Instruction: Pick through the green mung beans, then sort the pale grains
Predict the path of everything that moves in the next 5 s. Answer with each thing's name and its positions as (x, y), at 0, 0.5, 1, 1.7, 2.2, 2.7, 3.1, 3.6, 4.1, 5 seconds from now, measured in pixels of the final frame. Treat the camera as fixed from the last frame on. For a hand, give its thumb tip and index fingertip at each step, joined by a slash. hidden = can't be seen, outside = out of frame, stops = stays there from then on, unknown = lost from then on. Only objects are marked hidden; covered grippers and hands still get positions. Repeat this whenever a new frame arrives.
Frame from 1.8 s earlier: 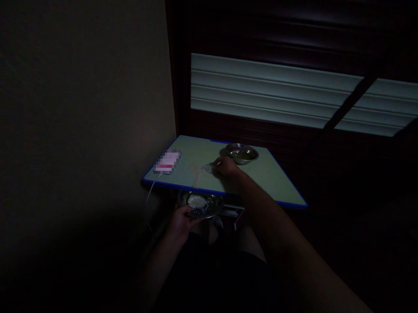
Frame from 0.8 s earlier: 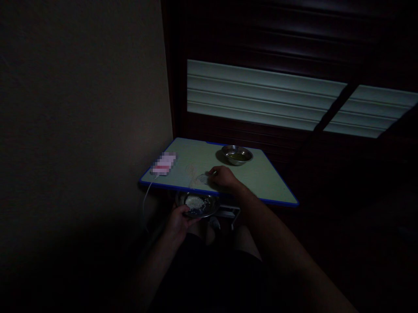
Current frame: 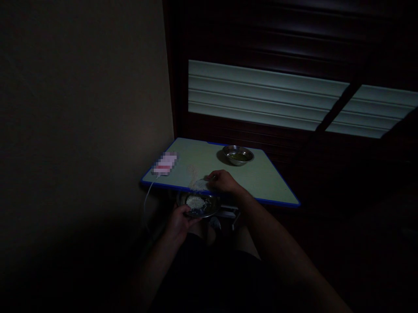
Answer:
small clear plastic scoop: (201, 183) (202, 184) (205, 172) (200, 160) (197, 161) (200, 164) (202, 167) (203, 172) (201, 178) (200, 183)
right hand: (209, 186)/(206, 181) (209, 187)/(206, 182) (213, 174)/(212, 170) (206, 160)/(206, 157) (203, 162)/(202, 158) (207, 166)/(204, 162) (209, 168)/(207, 165) (211, 175)/(208, 170) (211, 179)/(207, 174) (210, 185)/(206, 180)

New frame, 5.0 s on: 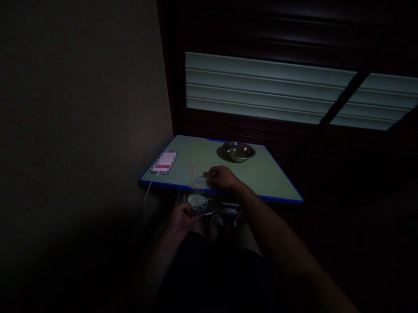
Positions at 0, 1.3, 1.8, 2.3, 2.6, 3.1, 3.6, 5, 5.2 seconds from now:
small clear plastic scoop: (200, 181) (201, 183) (207, 164) (197, 157) (193, 158) (195, 161) (198, 164) (200, 180) (199, 181)
right hand: (210, 182)/(206, 177) (211, 186)/(208, 181) (215, 165)/(214, 162) (202, 160)/(202, 155) (200, 158)/(197, 154) (202, 162)/(199, 157) (206, 165)/(203, 162) (209, 181)/(205, 176) (210, 182)/(205, 177)

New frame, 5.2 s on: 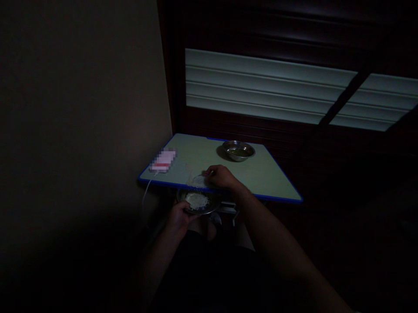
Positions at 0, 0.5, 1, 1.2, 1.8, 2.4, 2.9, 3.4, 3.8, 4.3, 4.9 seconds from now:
small clear plastic scoop: (199, 180) (199, 180) (200, 181) (201, 182) (204, 162) (189, 159) (191, 162) (196, 166) (198, 171) (197, 176) (197, 180)
right hand: (209, 181)/(205, 176) (209, 181)/(205, 176) (209, 183)/(206, 178) (208, 185)/(206, 180) (210, 163)/(210, 160) (196, 160)/(194, 155) (199, 162)/(196, 159) (204, 167)/(201, 163) (206, 172)/(203, 167) (207, 177)/(202, 172) (208, 181)/(204, 176)

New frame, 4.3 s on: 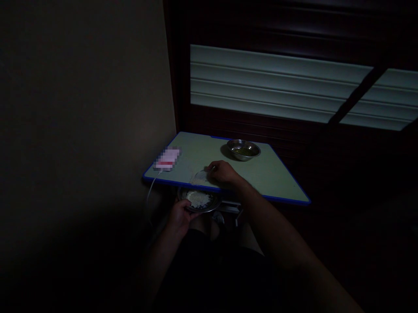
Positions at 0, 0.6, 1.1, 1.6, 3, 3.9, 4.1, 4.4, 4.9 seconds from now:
small clear plastic scoop: (201, 176) (201, 179) (202, 180) (203, 181) (189, 165) (188, 171) (187, 173) (187, 175) (188, 177)
right hand: (211, 176)/(207, 171) (212, 180)/(209, 175) (213, 181)/(209, 177) (211, 183)/(208, 178) (198, 166)/(194, 161) (197, 171)/(194, 167) (198, 173)/(194, 168) stops

